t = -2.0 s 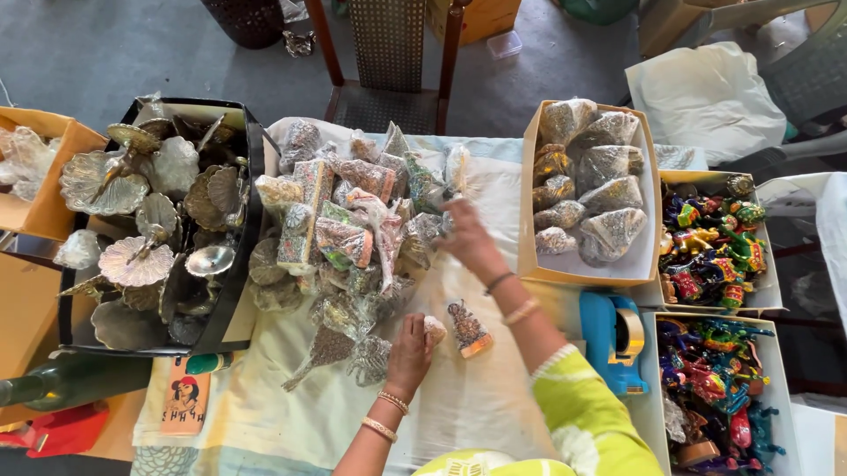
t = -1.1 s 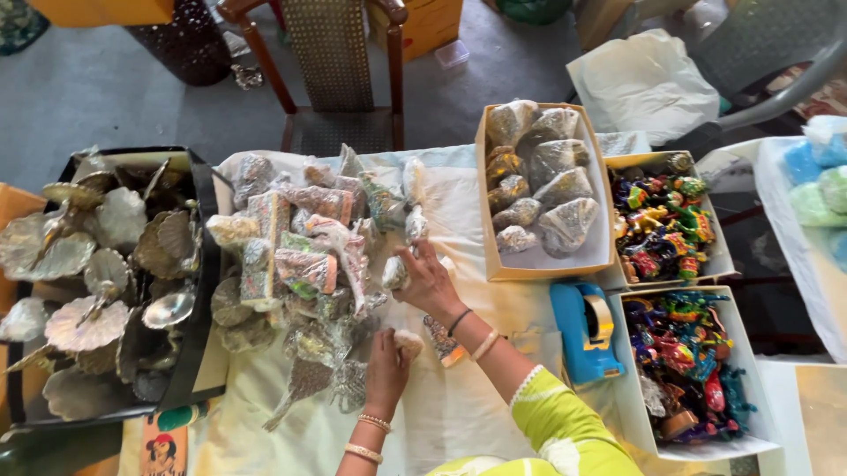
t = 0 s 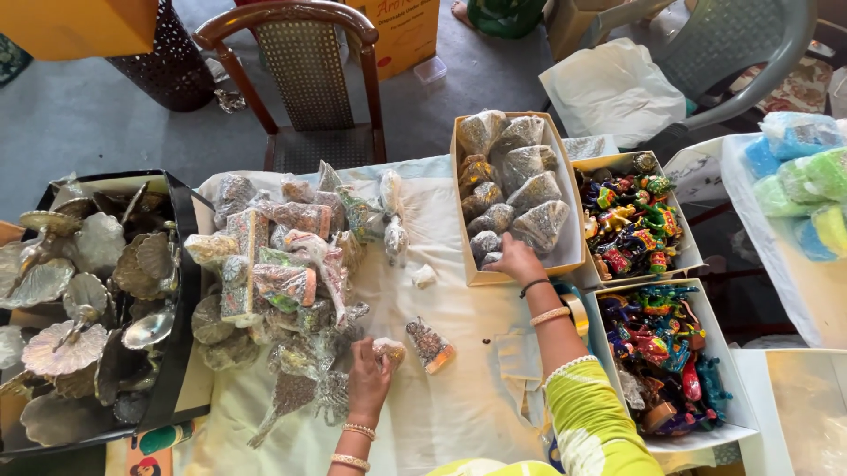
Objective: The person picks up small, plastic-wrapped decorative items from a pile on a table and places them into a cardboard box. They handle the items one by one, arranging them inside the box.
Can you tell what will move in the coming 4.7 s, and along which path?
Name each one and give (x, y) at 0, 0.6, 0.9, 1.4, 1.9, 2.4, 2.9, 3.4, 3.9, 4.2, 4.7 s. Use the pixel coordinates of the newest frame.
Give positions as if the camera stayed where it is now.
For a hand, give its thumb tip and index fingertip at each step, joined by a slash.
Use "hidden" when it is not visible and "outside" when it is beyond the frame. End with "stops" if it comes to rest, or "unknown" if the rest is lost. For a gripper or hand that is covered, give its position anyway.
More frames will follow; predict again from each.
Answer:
pinkish wrapped cone-shaped figurine: (388, 349) (387, 350) (386, 349) (389, 350) (386, 358) (382, 355) (392, 368) (402, 375) (400, 379) (394, 386) (401, 386)
long pink wrapped figurine: (328, 272) (328, 272) (328, 272) (334, 256) (381, 296) (396, 310) stops
small whitish wrapped figurine: (394, 237) (394, 237) (394, 237) (394, 237) (394, 237) (397, 234) (394, 238) (538, 237) (528, 253) (536, 261) (528, 264)
left hand: (385, 357)/(372, 341) (384, 356)/(372, 341) (385, 356)/(374, 340) (387, 361)/(378, 344) (385, 367)/(379, 353) (371, 365)/(358, 351) (381, 376)/(367, 361) (392, 381)/(381, 365) (389, 386)/(378, 370) (385, 392)/(373, 378) (391, 390)/(381, 375)
right hand: (484, 268)/(506, 246) (417, 270)/(427, 258) (342, 306)/(352, 284) (330, 291)/(337, 265) (397, 317)/(396, 297) (391, 255)/(399, 231) (392, 254)/(396, 236) (546, 256)/(536, 216) (546, 265)/(529, 238) (564, 265)/(537, 249) (545, 255)/(526, 258)

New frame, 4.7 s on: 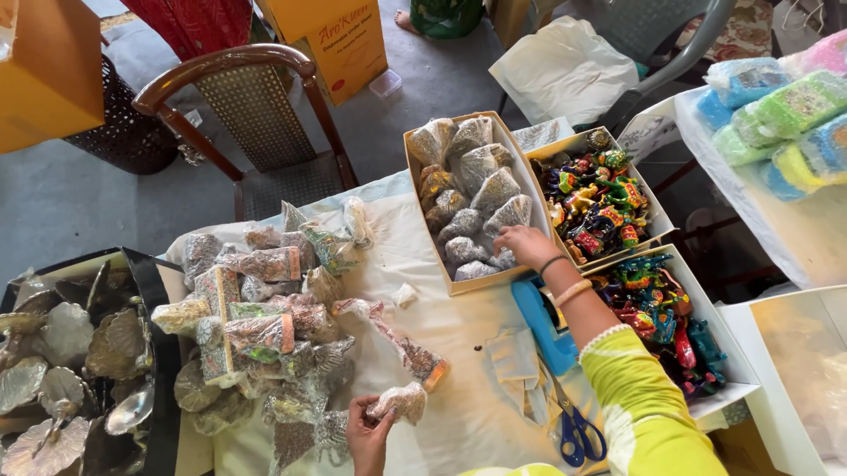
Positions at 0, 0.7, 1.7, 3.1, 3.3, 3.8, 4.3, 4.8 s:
pinkish wrapped cone-shaped figurine: (401, 403) (395, 381) (498, 345) (515, 343) stops
ribbed metallic wrapped figurine: (332, 435) (332, 435) (349, 419) (448, 181) (453, 163) (477, 173) (483, 169) (474, 181)
left hand: (393, 410)/(379, 397) (389, 391)/(371, 378) (363, 430)/(325, 419) (469, 188)/(452, 161) (471, 168)/(456, 140) (471, 163)/(499, 160) (475, 167)/(501, 163) (474, 178)/(486, 161)
right hand: (516, 245)/(499, 252) (447, 295)/(439, 270) (488, 347)/(495, 330) (517, 339)/(520, 329) stops

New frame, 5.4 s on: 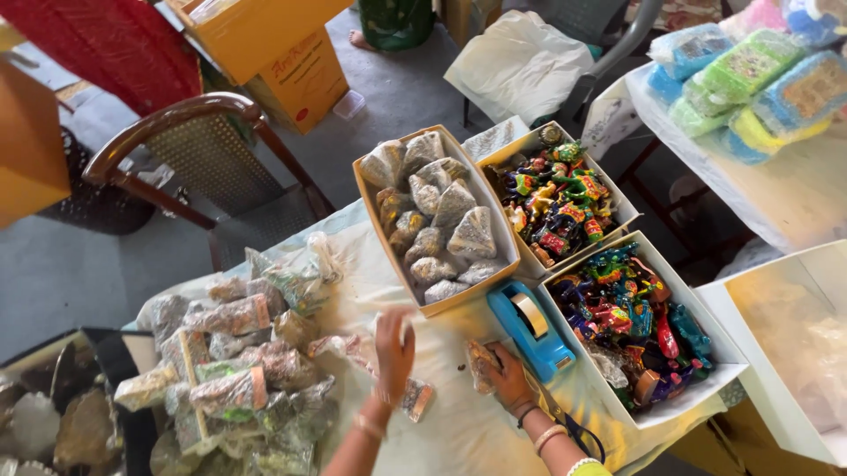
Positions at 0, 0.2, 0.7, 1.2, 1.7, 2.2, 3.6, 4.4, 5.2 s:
pinkish wrapped cone-shaped figurine: (482, 365) (482, 359) (453, 259) (413, 252) (397, 240) stops
long pink wrapped figurine: (355, 353) (355, 353) (355, 353) (355, 353) (355, 353) (355, 353) (349, 355) (367, 331) (450, 231)
left hand: (409, 325)/(412, 311) (402, 426)/(399, 409) (394, 463)/(381, 436) (395, 463)/(382, 435) (398, 464)/(385, 437) (394, 465)/(382, 439) (387, 464)/(374, 438) (388, 464)/(377, 438) (392, 461)/(382, 436)
right hand: (480, 361)/(484, 350) (482, 353)/(481, 344) (454, 258)/(459, 238) (417, 241)/(419, 228) (395, 235)/(413, 222) (390, 237)/(409, 216) (375, 384)/(379, 369) (378, 336)/(376, 332) (459, 244)/(459, 220)

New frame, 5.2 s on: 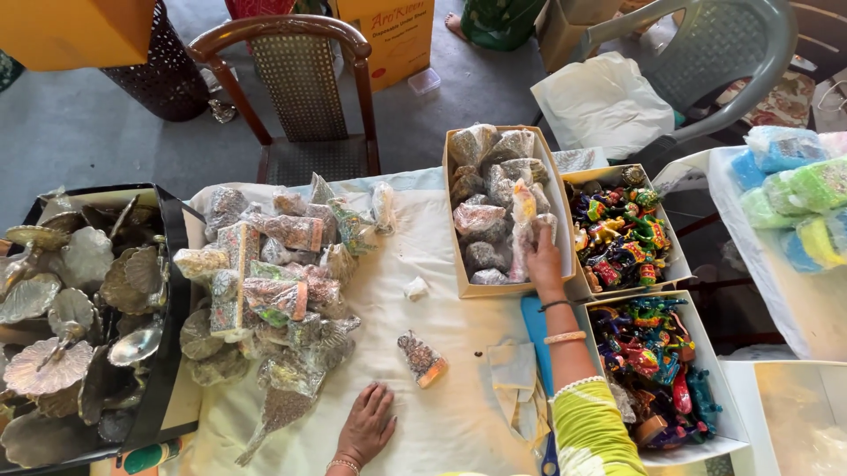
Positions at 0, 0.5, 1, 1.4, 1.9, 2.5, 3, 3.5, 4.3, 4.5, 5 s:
long pink wrapped figurine: (523, 227) (509, 225) (504, 225) (513, 230) stops
wrapped figurine with orange base: (277, 296) (277, 296) (277, 296) (277, 296) (277, 296) (327, 323) (347, 360) (355, 361) stops
green wrapped figurine: (270, 272) (270, 272) (270, 272) (270, 272) (270, 272) (270, 272) (270, 272) (277, 287) (349, 263) (362, 267) (357, 270)
left hand: (393, 418)/(390, 391) (393, 418)/(389, 391) (391, 421)/(387, 395) (393, 419)/(388, 394) (283, 304)/(242, 297) (330, 319)/(322, 318) (349, 360)/(335, 352) (288, 304)/(259, 293) (365, 280)/(346, 270) (379, 284)/(359, 273) (373, 291)/(359, 276)
right hand: (527, 243)/(537, 220) (519, 242)/(522, 223) (518, 242)/(513, 235) (468, 299)/(474, 293) (472, 369)/(473, 362) stops

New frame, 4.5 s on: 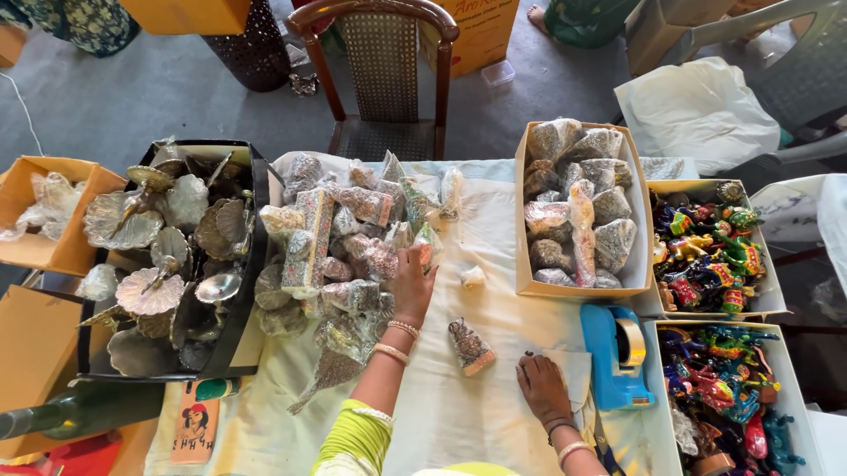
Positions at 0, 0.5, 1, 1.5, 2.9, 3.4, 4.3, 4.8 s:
green wrapped figurine: (423, 246) (418, 249) (417, 259) (414, 269) stops
beige patterned wrapped figurine: (361, 177) (361, 177) (361, 177) (359, 172) (465, 170) (555, 179) (559, 164) (560, 164)
left hand: (437, 266)/(420, 251) (429, 271)/(419, 255) (424, 269)/(414, 264) (371, 177)/(364, 162) (458, 169)/(462, 150) (545, 174)/(555, 160) (543, 163)/(532, 167) (549, 178)/(536, 178)

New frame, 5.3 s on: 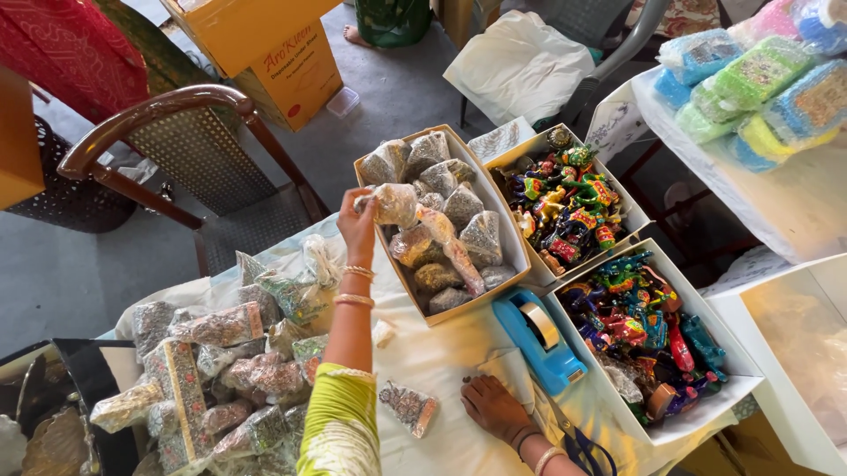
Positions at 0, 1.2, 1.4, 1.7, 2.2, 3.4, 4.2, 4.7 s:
speckled wrapped figurine with orange base: (225, 327) (225, 327) (225, 327) (225, 327) (226, 325) (408, 241) (413, 232) (413, 232)
left hand: (375, 197)/(371, 192) (397, 201)/(386, 182) (385, 234)/(370, 218) (348, 312)/(348, 305) (207, 325)/(183, 318) (405, 218)/(401, 213) (361, 256)/(359, 254) (192, 322)/(175, 318)

